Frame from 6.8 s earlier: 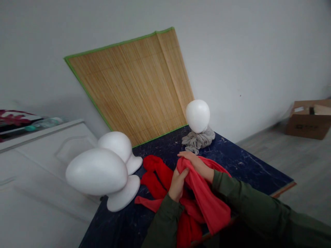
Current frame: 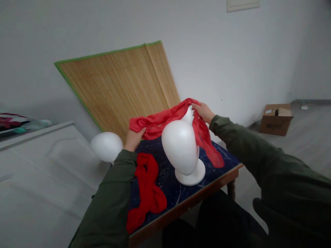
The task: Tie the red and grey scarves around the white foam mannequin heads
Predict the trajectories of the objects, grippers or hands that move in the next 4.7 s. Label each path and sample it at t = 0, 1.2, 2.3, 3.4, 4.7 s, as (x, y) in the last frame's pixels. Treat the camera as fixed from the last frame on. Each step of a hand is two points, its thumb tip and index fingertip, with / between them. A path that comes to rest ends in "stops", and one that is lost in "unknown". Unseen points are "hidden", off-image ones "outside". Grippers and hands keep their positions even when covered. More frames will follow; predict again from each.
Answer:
coral red scarf: (173, 116) (189, 188) (193, 186) (197, 183) (197, 147)
white foam mannequin head: (182, 150) (182, 150) (182, 150) (176, 151) (197, 126)
left hand: (145, 127)/(140, 122) (179, 181)/(183, 176) (193, 185)/(190, 181) (189, 195)/(193, 194) (152, 176)/(154, 171)
right hand: (192, 104)/(191, 106) (192, 175)/(192, 176) (198, 190)/(189, 188) (198, 170)/(196, 164) (201, 151)/(211, 140)

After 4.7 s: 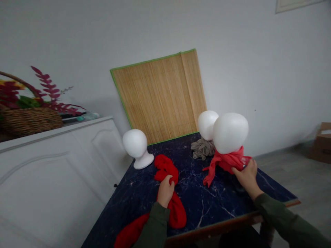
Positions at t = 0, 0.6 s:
deep red scarf: (172, 193) (175, 199)
left hand: (172, 182)/(175, 177) (180, 181)/(182, 184)
right hand: (233, 167)/(248, 157) (180, 181)/(180, 179)

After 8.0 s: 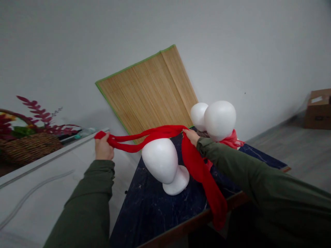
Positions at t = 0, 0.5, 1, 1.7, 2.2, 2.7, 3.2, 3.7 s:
deep red scarf: (189, 148) (195, 177) (198, 178) (191, 184) (185, 192) (181, 196) (241, 190) (248, 190)
white foam mannequin head: (163, 165) (163, 165) (163, 165) (163, 165) (163, 165) (165, 161) (225, 144) (233, 144)
left hand: (108, 136)/(104, 134) (127, 170)/(126, 164) (119, 169)/(121, 167) (186, 194)/(188, 190) (166, 194)/(166, 188) (173, 192)/(171, 186) (231, 190)/(231, 179) (240, 194)/(234, 179)
right hand: (182, 130)/(180, 132) (192, 164)/(189, 159) (198, 159)/(197, 154) (178, 211)/(178, 189) (194, 169)/(195, 175) (190, 177)/(189, 177) (254, 166)/(250, 165) (259, 164)/(258, 159)

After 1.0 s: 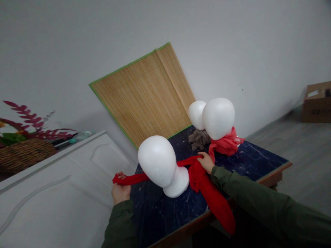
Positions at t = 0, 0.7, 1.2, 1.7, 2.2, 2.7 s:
deep red scarf: (199, 178) (192, 185) (186, 194) (182, 198) (243, 189) (250, 188)
white foam mannequin head: (161, 165) (161, 165) (161, 165) (163, 162) (225, 143) (234, 142)
left hand: (117, 173)/(118, 171) (187, 196)/(189, 191) (167, 196)/(166, 190) (174, 194)/(172, 187) (234, 190)/(233, 179) (243, 193)/(236, 178)
right hand: (198, 158)/(197, 153) (179, 215)/(179, 191) (195, 169)/(196, 175) (191, 178)/(189, 178) (255, 164)/(251, 162) (260, 161)/(259, 156)

